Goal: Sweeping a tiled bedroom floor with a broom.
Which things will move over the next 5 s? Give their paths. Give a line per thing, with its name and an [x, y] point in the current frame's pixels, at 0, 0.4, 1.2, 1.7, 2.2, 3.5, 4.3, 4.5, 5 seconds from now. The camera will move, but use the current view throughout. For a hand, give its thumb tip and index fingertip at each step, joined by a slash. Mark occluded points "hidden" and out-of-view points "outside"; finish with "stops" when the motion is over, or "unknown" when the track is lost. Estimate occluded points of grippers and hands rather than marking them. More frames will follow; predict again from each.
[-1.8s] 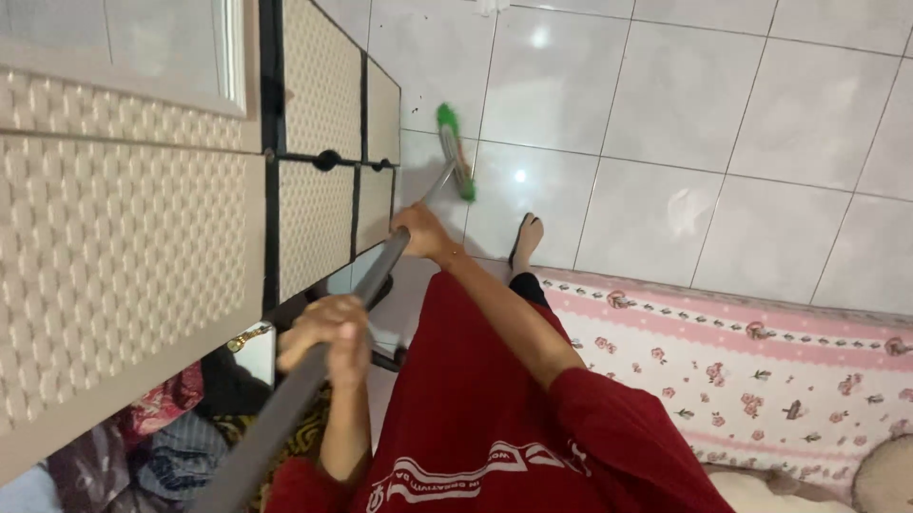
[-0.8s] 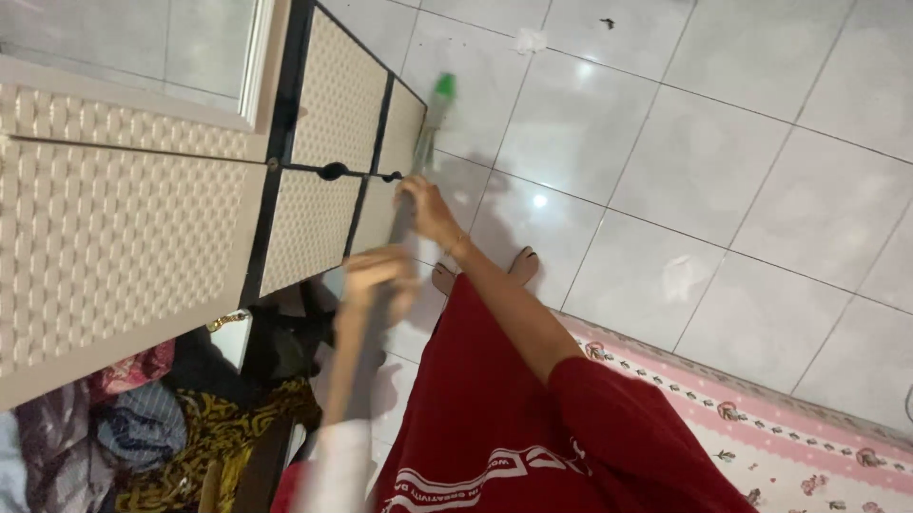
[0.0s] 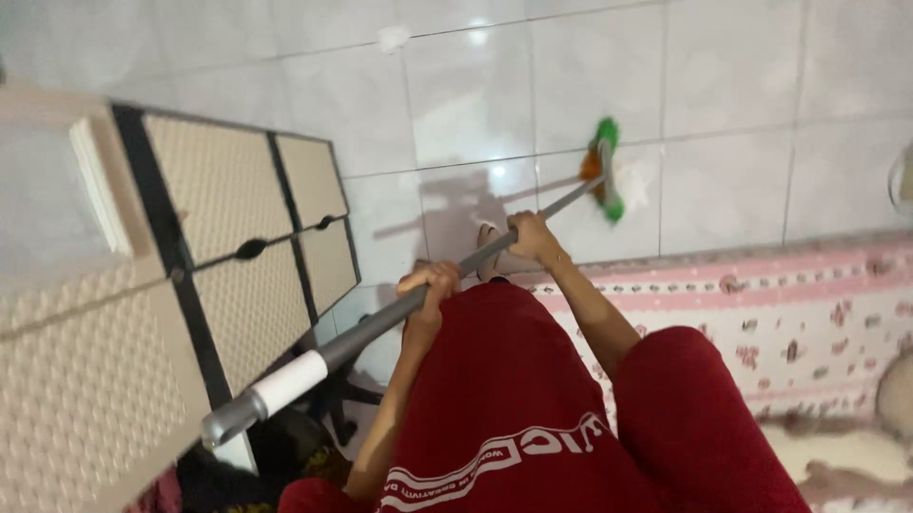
green broom with gray handle: [492, 249] [483, 248] [550, 157] [785, 159] [879, 113] outside outside outside outside
left hand: [450, 278]/[442, 298] [436, 272]/[419, 288] [558, 156]/[535, 167] [834, 168]/[820, 167] outside outside outside outside outside
right hand: [508, 243]/[510, 235] [477, 255]/[482, 244] [526, 170]/[536, 159] [735, 157]/[748, 166] [790, 116]/[795, 113] outside outside outside outside

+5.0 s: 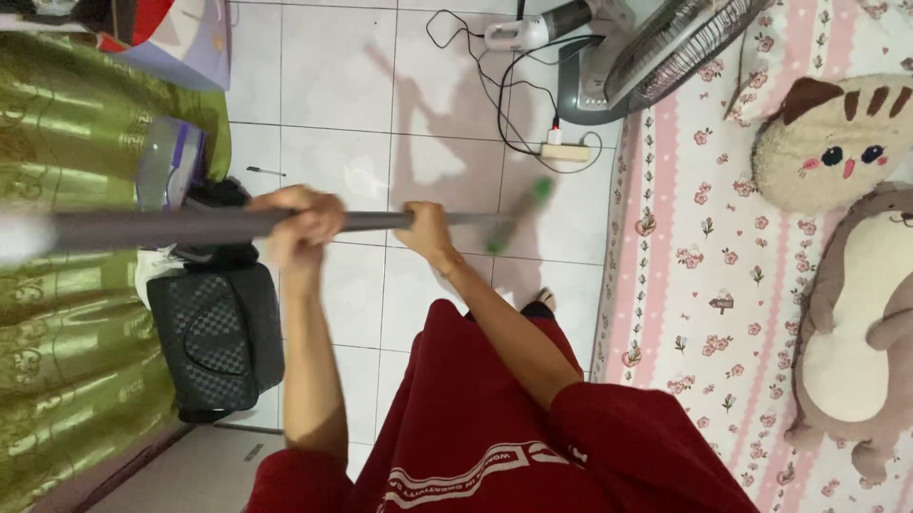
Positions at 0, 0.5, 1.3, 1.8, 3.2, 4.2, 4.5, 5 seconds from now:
green broom with gray handle: [385, 221] [372, 166] [389, 322] outside outside outside outside outside
left hand: [314, 210]/[306, 235] [369, 180]/[346, 190] [384, 404]/[400, 409] outside outside outside outside outside
right hand: [396, 225]/[397, 220] [369, 169]/[371, 165] [394, 290]/[388, 288] outside outside outside outside outside

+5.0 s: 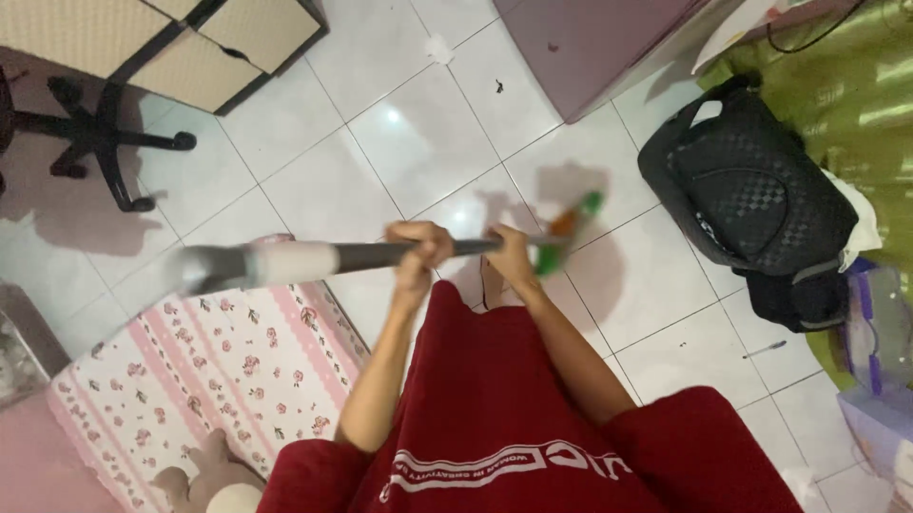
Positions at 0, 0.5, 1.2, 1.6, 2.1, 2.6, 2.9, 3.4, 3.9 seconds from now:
green broom with gray handle: [475, 247] [389, 188] [298, 4] [425, 100] outside [452, 93] [514, 185] outside [509, 138]
left hand: [430, 241]/[424, 264] [213, 145]/[225, 184] outside [365, 32]/[373, 45] outside [397, 21]/[382, 44] [468, 128]/[463, 142] outside [470, 68]/[450, 96]
right hand: [480, 243]/[483, 241] [399, 208]/[408, 198] [333, 52]/[341, 44] [448, 134]/[454, 135] outside [461, 121]/[462, 118] [515, 210]/[526, 199] [402, 13]/outside [500, 163]/[506, 153]

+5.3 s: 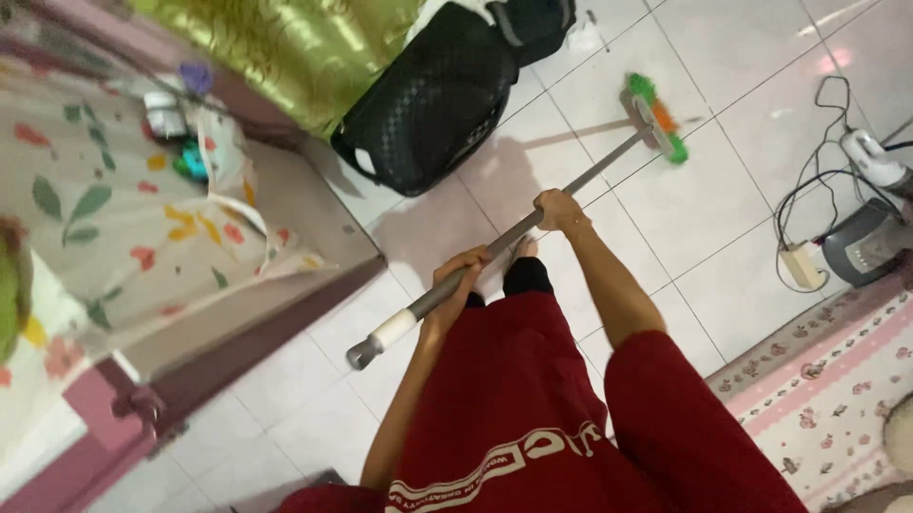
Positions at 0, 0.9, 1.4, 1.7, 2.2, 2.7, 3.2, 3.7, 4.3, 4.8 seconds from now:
green broom with gray handle: [522, 228] [589, 118] [656, 25] outside outside outside outside outside outside outside
left hand: [480, 264]/[485, 261] [641, 84]/[615, 120] outside outside outside outside outside outside outside outside
right hand: [527, 224]/[532, 216] [553, 154]/[552, 142] [613, 81]/[616, 62] [546, 43]/[539, 39] outside outside outside [840, 59]/[838, 76] outside outside

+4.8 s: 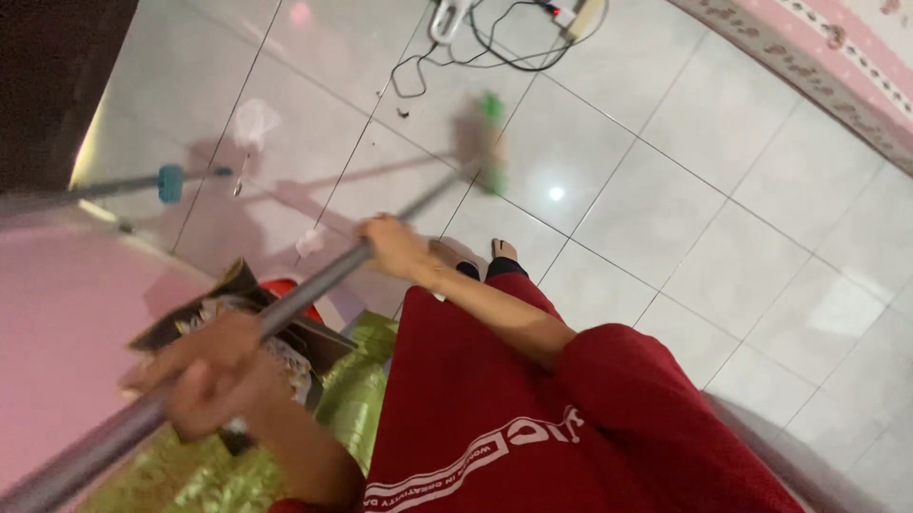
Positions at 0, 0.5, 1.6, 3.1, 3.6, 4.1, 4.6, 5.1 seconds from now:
green broom with gray handle: [354, 258] [508, 239] [380, 190] outside [19, 146] outside outside outside
left hand: [234, 367]/[244, 361] [461, 254]/[466, 257] [293, 230]/[289, 234] outside outside outside outside outside
right hand: [367, 267]/[358, 242] [523, 236]/[527, 234] [399, 186]/[403, 180] [94, 162]/[96, 150] [115, 166]/[112, 159] outside outside [20, 102]/[16, 93]

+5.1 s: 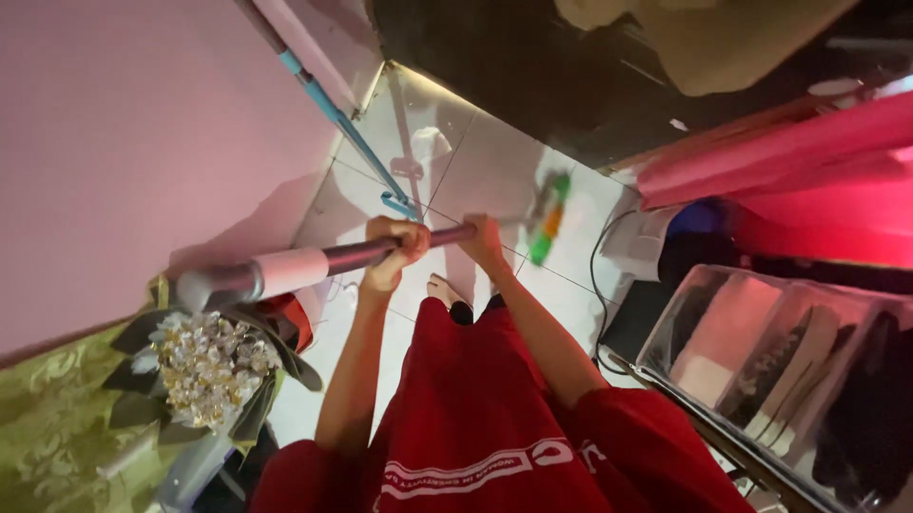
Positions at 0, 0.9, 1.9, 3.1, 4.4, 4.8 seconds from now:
green broom with gray handle: [454, 235] [396, 319] [422, 494] [388, 484] [198, 217] [129, 217]
left hand: [418, 251]/[410, 245] [362, 451]/[381, 451] outside outside [283, 307]/[264, 301] [229, 272]/[205, 267]
right hand: [459, 230]/[466, 228] [407, 284]/[411, 276] [428, 431]/[419, 434] [398, 433]/[396, 431] [141, 224]/[146, 211] [157, 213]/[128, 190]

